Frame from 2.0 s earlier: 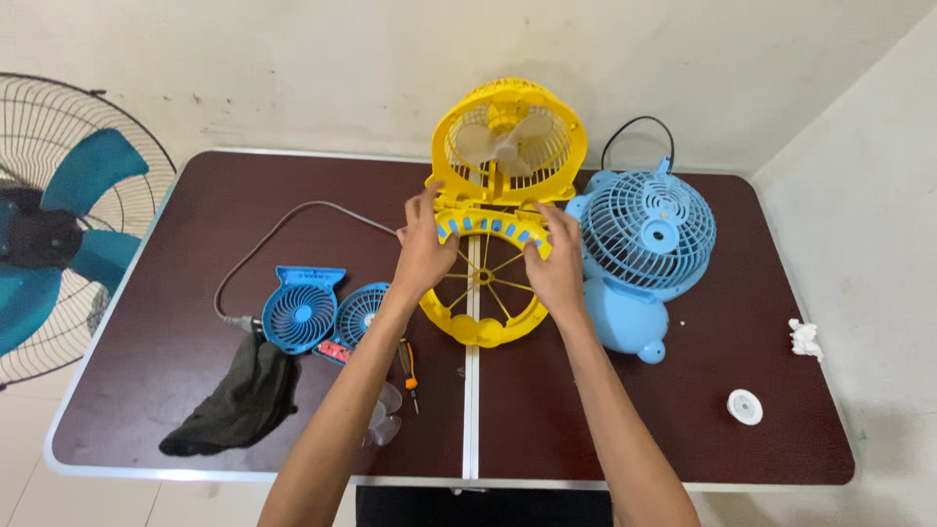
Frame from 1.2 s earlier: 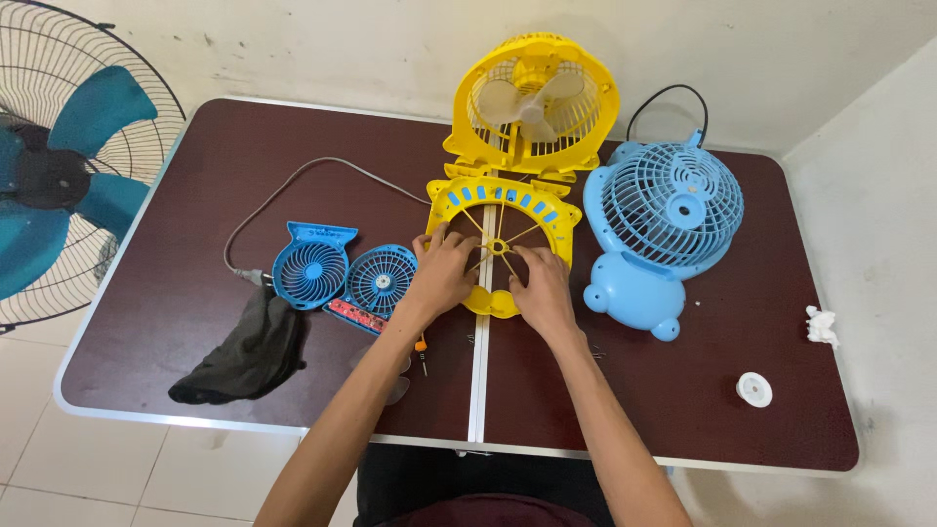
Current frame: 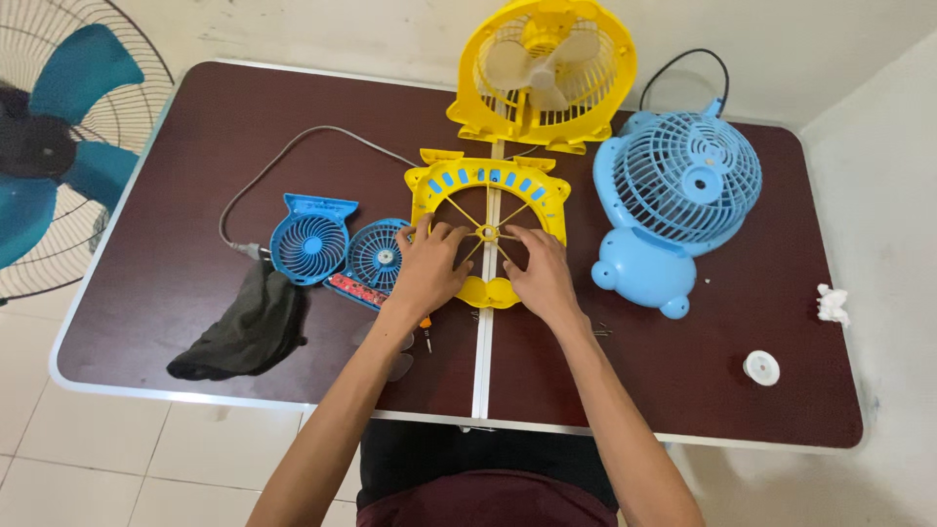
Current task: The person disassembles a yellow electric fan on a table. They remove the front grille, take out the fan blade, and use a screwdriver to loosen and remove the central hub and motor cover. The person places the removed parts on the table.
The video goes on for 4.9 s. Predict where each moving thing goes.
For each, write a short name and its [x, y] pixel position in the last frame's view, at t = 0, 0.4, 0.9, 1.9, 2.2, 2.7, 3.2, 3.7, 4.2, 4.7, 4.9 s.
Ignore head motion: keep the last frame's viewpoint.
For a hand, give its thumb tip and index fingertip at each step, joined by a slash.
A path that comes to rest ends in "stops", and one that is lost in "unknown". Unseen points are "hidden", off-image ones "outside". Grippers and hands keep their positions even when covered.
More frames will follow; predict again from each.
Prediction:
light blue bear-shaped fan: [672, 208] [672, 208] [683, 203] [742, 162] [763, 135] [804, 104] [799, 78] [789, 79] [766, 84] stops
left hand: [470, 265]/[466, 229] [533, 264]/[540, 223] [622, 299]/[660, 242] [726, 227]/[759, 179] [765, 187]/[795, 114] [810, 102]/outside [821, 63]/outside [799, 66]/outside [635, 153]/[646, 131] [475, 230]/[485, 213] [470, 231]/[482, 215]
right hand: [506, 265]/[511, 228] [571, 270]/[589, 230] [663, 311]/[715, 266] [771, 253]/[856, 221] [840, 200]/outside [886, 122]/outside [888, 65]/outside [860, 92]/outside [719, 199]/[738, 166] [524, 246]/[528, 215] [518, 249]/[524, 217]

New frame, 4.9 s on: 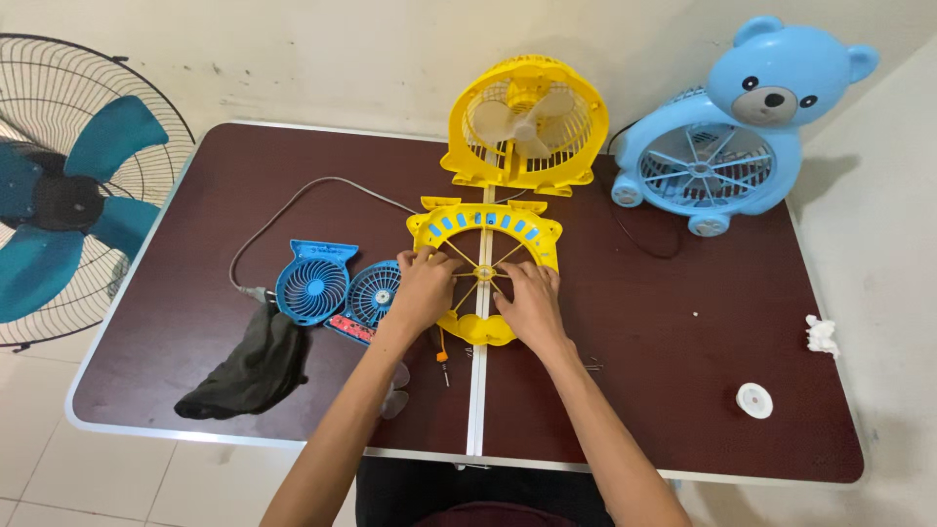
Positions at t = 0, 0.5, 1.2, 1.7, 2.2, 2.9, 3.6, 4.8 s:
yellow front grille with blue stripes: [485, 272] [514, 265] [633, 290] [639, 291] stops
yellow fan body with rear cage: [526, 126] [526, 126] [526, 126] [526, 126] [526, 126] [526, 126] [520, 123] [509, 182]
translucent three-blade fan propeller: [523, 127] [523, 127] [523, 127] [523, 127] [523, 127] [523, 127] [523, 127] [506, 182]
left hand: [451, 280]/[461, 265] [472, 278]/[497, 265] [603, 293]/[622, 286] [614, 298]/[636, 286] [535, 290]/[552, 274] [449, 255]/[456, 222] [470, 154]/[442, 91] [455, 217]/[418, 133]
right hand: [496, 295]/[501, 265] [529, 291]/[534, 268] [655, 318]/[665, 297] [662, 318]/[670, 295] [575, 300]/[578, 276] [503, 250]/[506, 222] [549, 153]/[609, 101] [551, 219]/[616, 157]

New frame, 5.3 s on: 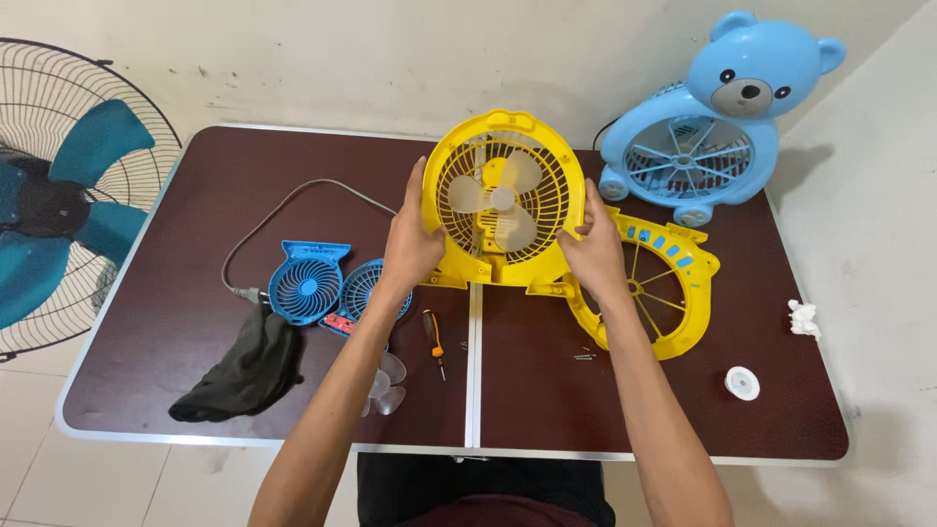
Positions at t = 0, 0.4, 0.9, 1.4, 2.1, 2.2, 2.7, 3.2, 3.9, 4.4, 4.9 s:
yellow fan body with rear cage: [502, 199] [499, 209] [492, 214] [480, 218] [477, 219] [477, 218] [473, 195] [479, 200] [481, 212] [488, 184] [489, 248]
translucent three-blade fan propeller: [501, 199] [498, 204] [491, 208] [478, 212] [470, 213] [470, 214] [471, 199] [471, 207] [474, 219] [485, 194] [492, 251]
left hand: [442, 229]/[419, 157] [434, 234]/[420, 162] [423, 240]/[434, 215] [405, 269]/[429, 246] [465, 289]/[450, 268] [472, 293]/[456, 274] [482, 274]/[471, 245] [439, 268]/[446, 255] [410, 239]/[403, 217] [379, 202]/[405, 206] [379, 200]/[404, 210]
right hand: [559, 229]/[591, 175] [563, 242]/[580, 182] [556, 231]/[559, 191] [531, 271]/[545, 227] [548, 240]/[564, 212] [544, 249]/[556, 222] [533, 268]/[543, 238] [556, 247]/[582, 222] [525, 266]/[538, 238] [557, 239]/[565, 207] [572, 264]/[570, 238]

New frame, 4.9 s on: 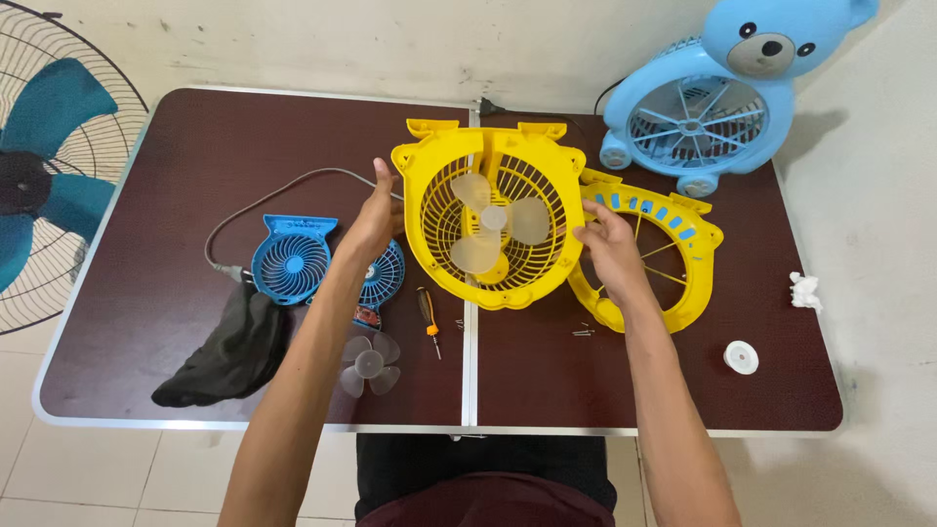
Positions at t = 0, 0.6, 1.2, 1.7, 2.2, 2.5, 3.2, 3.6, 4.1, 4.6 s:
left hand: [375, 165]/[402, 176] [421, 179]/[420, 178] [388, 215]/[382, 193] [352, 259]/[360, 247] [305, 280]/[313, 270] [391, 250]/[395, 238] [467, 228]/[456, 218] [475, 222]/[464, 207] [466, 209]/[458, 218] [467, 209]/[461, 214]
right hand: [577, 230]/[575, 203] [576, 223]/[581, 199] [554, 226]/[564, 195] [458, 263]/[448, 239] [409, 258]/[393, 236] [483, 220]/[471, 191] [498, 207]/[501, 214] [494, 213]/[497, 213] [488, 207]/[491, 204] [483, 204]/[491, 217]

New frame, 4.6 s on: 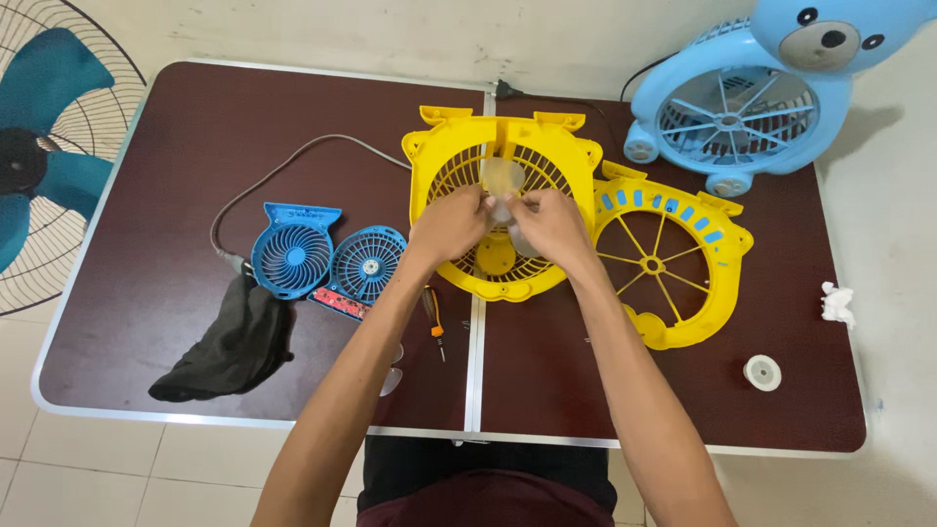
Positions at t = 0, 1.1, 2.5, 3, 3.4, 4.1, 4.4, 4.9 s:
left hand: [490, 203]/[481, 206] [496, 217]/[484, 202] [498, 197]/[485, 208] [496, 200]/[485, 204] [496, 199]/[488, 201] [497, 188]/[490, 200] stops

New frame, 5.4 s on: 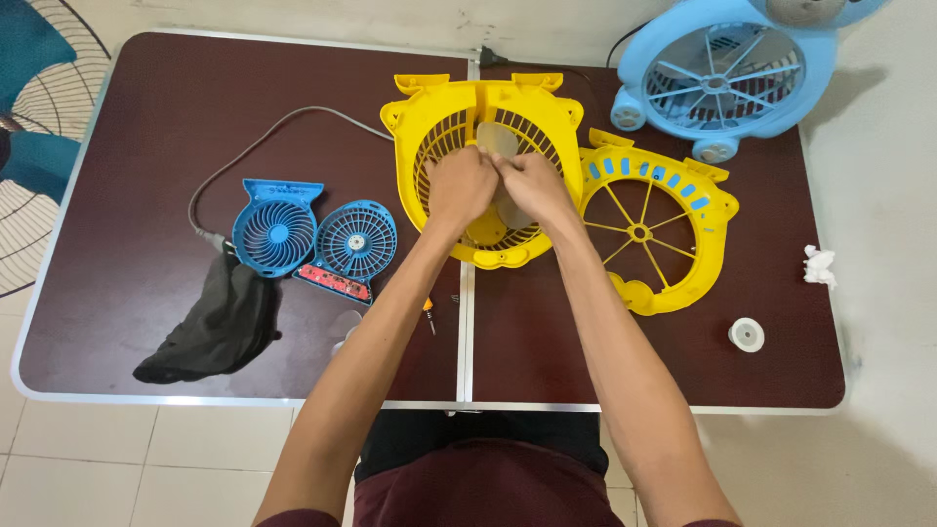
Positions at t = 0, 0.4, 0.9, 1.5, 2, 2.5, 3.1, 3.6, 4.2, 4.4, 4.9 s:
translucent three-blade fan propeller: [496, 167] [496, 166] [495, 166] [494, 173] [494, 172] [495, 171] [494, 169] [494, 167] [497, 170] [503, 164] [563, 202]
left hand: [485, 154]/[480, 169] [485, 155]/[480, 171] [485, 158]/[480, 170] [481, 157]/[475, 170] [481, 148]/[478, 174] [485, 147]/[477, 169] [487, 143]/[476, 169] [486, 137]/[477, 164] [490, 139]/[488, 157] [492, 137]/[491, 156] [500, 265]/[483, 170]
right hand: [495, 154]/[502, 181] [494, 153]/[506, 187] [501, 157]/[503, 183] [496, 158]/[505, 186] [493, 152]/[499, 183] [495, 152]/[494, 184] [496, 151]/[495, 179] [501, 155]/[497, 177] [506, 146]/[495, 166] [513, 161]/[507, 161] [570, 226]/[579, 203]

